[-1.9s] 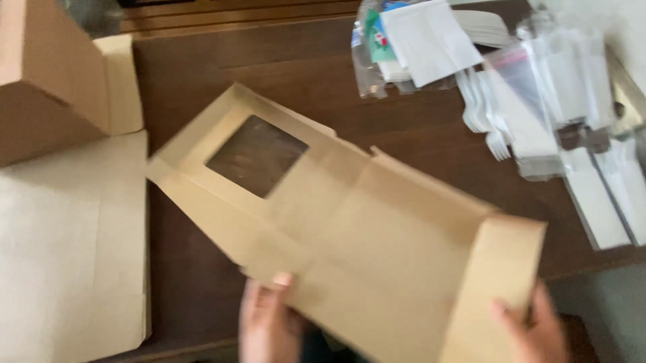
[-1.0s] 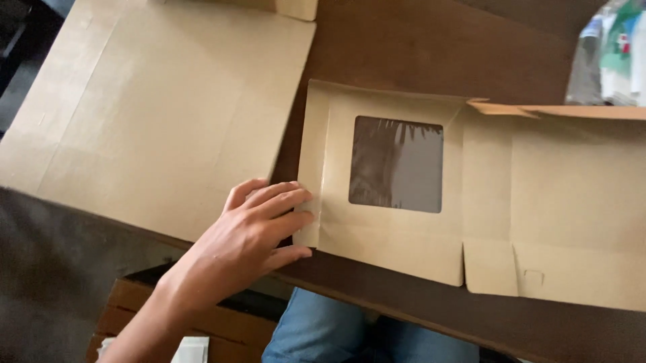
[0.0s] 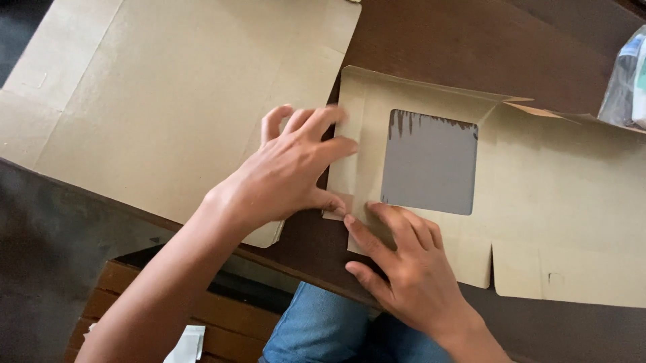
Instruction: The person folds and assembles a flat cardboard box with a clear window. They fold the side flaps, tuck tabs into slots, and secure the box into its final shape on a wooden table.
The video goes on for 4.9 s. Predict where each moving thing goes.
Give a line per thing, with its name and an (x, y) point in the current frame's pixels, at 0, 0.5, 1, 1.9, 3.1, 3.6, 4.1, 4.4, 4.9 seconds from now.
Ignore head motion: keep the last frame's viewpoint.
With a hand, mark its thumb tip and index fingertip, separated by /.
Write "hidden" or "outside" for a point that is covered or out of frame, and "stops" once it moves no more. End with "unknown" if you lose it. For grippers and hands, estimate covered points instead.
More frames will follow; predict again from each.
flat cardboard box with clear window: (527, 194) (523, 191) (530, 191) (533, 192) (536, 193) (539, 194) (540, 192) (537, 190) (544, 193)
left hand: (347, 212)/(352, 154) (338, 198)/(357, 149) (338, 197)/(357, 147) (336, 196)/(358, 147) (334, 194)/(359, 146) (336, 193)/(375, 169) (364, 261)/(349, 207) (366, 259)/(354, 204) (365, 245)/(359, 234)
right hand: (351, 265)/(349, 222) (346, 262)/(337, 222) (348, 253)/(340, 223) (350, 254)/(342, 224) (343, 262)/(332, 221) (362, 267)/(358, 223) (421, 269)/(426, 242) (464, 281)/(470, 253) (488, 280)/(483, 250)

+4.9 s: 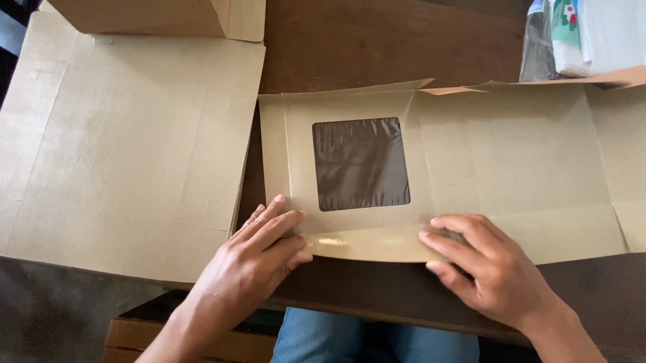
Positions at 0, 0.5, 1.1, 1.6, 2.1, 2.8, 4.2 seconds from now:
left hand: (306, 257)/(299, 248) (303, 224)/(294, 236) (297, 218)/(338, 217) (301, 211)/(339, 216) (292, 211)/(337, 214) (289, 210)/(339, 216) (309, 216)/(341, 215)
right hand: (432, 263)/(423, 236) (439, 214)/(454, 230) (427, 208)/(427, 202) (390, 240)/(378, 222) (298, 255)/(290, 236) (428, 243)/(415, 224) (373, 247)/(344, 228)

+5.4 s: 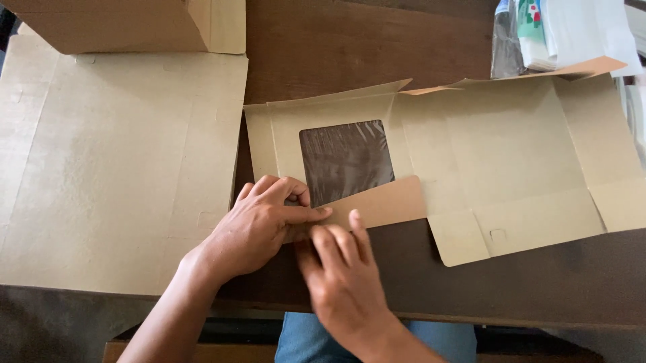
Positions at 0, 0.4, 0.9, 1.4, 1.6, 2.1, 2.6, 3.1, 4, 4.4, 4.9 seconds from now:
flat cardboard box with clear window: (440, 161) (441, 162) (442, 162) (442, 162) (441, 162) (444, 162) (447, 162) (453, 164) (453, 159) stops
left hand: (303, 220)/(331, 214) (317, 230)/(332, 215) (298, 217)/(332, 216) (296, 216)/(331, 217) (316, 229)/(332, 217) (298, 217)/(330, 217) (310, 255)/(326, 210) (444, 266)/(432, 219) (435, 195)/(436, 181) (431, 194)/(447, 182) (434, 193)/(446, 182)
right hand: (310, 257)/(302, 246) (329, 249)/(314, 234) (438, 230)/(417, 219) (377, 240)/(364, 225) (318, 257)/(311, 239) (372, 242)/(351, 225) (442, 240)/(426, 212) (485, 235)/(454, 194) (473, 213)/(474, 192) (479, 222)/(473, 206) (449, 236)/(431, 215)

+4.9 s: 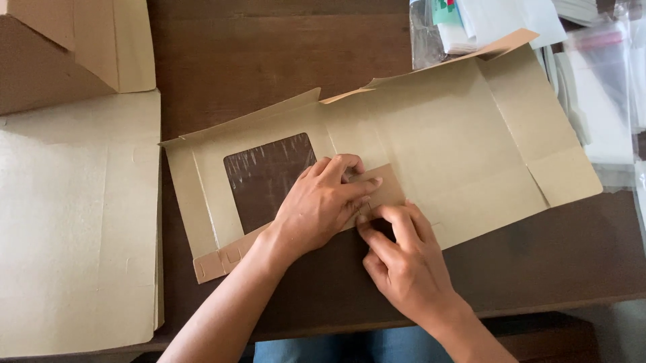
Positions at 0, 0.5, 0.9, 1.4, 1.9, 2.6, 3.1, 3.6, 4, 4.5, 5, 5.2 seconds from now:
left hand: (365, 198)/(376, 184) (364, 198)/(378, 183) (361, 194)/(377, 184) (354, 193)/(376, 183) (355, 193)/(377, 183) (353, 196)/(377, 182) (358, 194)/(379, 183) (359, 195)/(378, 184) (357, 197)/(376, 183) (351, 195)/(377, 184) (349, 207)/(364, 180) (254, 211)/(218, 173)
right hand: (384, 240)/(361, 222) (407, 229)/(385, 215) (430, 225)/(409, 206) (385, 244)/(365, 221) (417, 231)/(395, 211) (382, 242)/(372, 218) (405, 235)/(384, 218) (404, 234)/(398, 210) (379, 249)/(361, 225) (422, 227)/(408, 208) (413, 242)/(412, 205) (412, 243)/(412, 206)

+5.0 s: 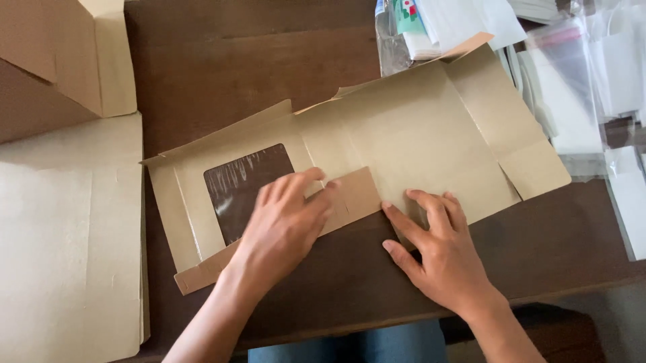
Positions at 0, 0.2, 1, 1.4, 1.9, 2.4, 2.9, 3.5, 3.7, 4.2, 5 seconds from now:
flat cardboard box with clear window: (348, 164) (350, 164) (337, 170) (275, 184) (268, 189) (267, 185) (266, 184) (265, 184) stops
left hand: (324, 213)/(336, 186) (230, 222)/(192, 188) (159, 295)/(166, 293) (69, 302)/(71, 296) (319, 305)/(308, 251) (324, 287)/(304, 243) (314, 273)/(301, 249) (297, 234)/(295, 235) (301, 233)/(290, 238) (302, 228)/(296, 183) (303, 213)/(315, 209)
right hand: (388, 243)/(385, 207) (389, 243)/(386, 208) (376, 265)/(373, 225) (340, 287)/(338, 245) (402, 274)/(407, 216) (430, 264)/(427, 201) (444, 229)/(419, 206) (421, 211)/(434, 206) (418, 205)/(429, 205) (412, 201)/(432, 208) (396, 228)/(383, 210)

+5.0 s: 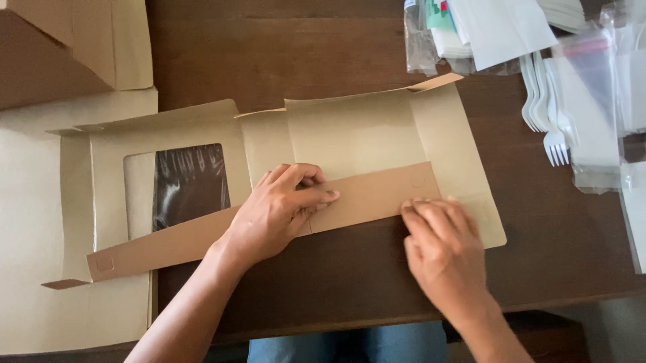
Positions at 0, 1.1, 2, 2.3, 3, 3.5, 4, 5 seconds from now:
left hand: (322, 203)/(335, 200) (294, 201)/(333, 199) (295, 202)/(332, 200) (305, 197)/(333, 200) (315, 202)/(332, 198) (303, 198)/(335, 198) (304, 201)/(335, 198) (323, 206)/(334, 196)
right hand: (415, 225)/(404, 206) (350, 233)/(334, 224) (456, 227)/(440, 208) (408, 225)/(402, 217) (318, 245)/(308, 235) (401, 228)/(387, 219) (431, 220)/(426, 212) (319, 257)/(312, 252)

